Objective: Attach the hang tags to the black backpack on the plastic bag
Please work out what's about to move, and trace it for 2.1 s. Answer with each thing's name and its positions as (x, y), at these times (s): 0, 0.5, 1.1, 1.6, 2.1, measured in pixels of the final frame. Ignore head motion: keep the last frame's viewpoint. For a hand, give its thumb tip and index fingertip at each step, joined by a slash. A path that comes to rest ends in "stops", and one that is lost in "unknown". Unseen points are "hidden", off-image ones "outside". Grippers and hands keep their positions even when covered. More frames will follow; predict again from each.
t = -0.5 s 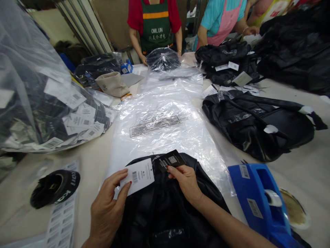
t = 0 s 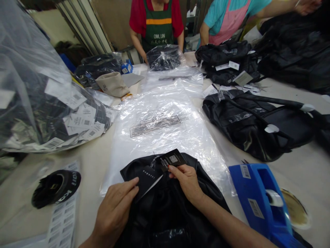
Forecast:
black and white barcode hang tag: (146, 181) (146, 183) (144, 183) (137, 193) (158, 209)
black and white QR code hang tag: (171, 161) (166, 166) (169, 166) (149, 189) (150, 194)
left hand: (129, 196)/(138, 190) (132, 202)/(144, 196) (139, 190)/(133, 187) (145, 199)/(143, 185) (151, 194)/(149, 192)
right hand: (170, 166)/(169, 173) (169, 171)/(163, 173) (171, 172)/(165, 172) (161, 190)/(155, 183) (167, 198)/(158, 194)

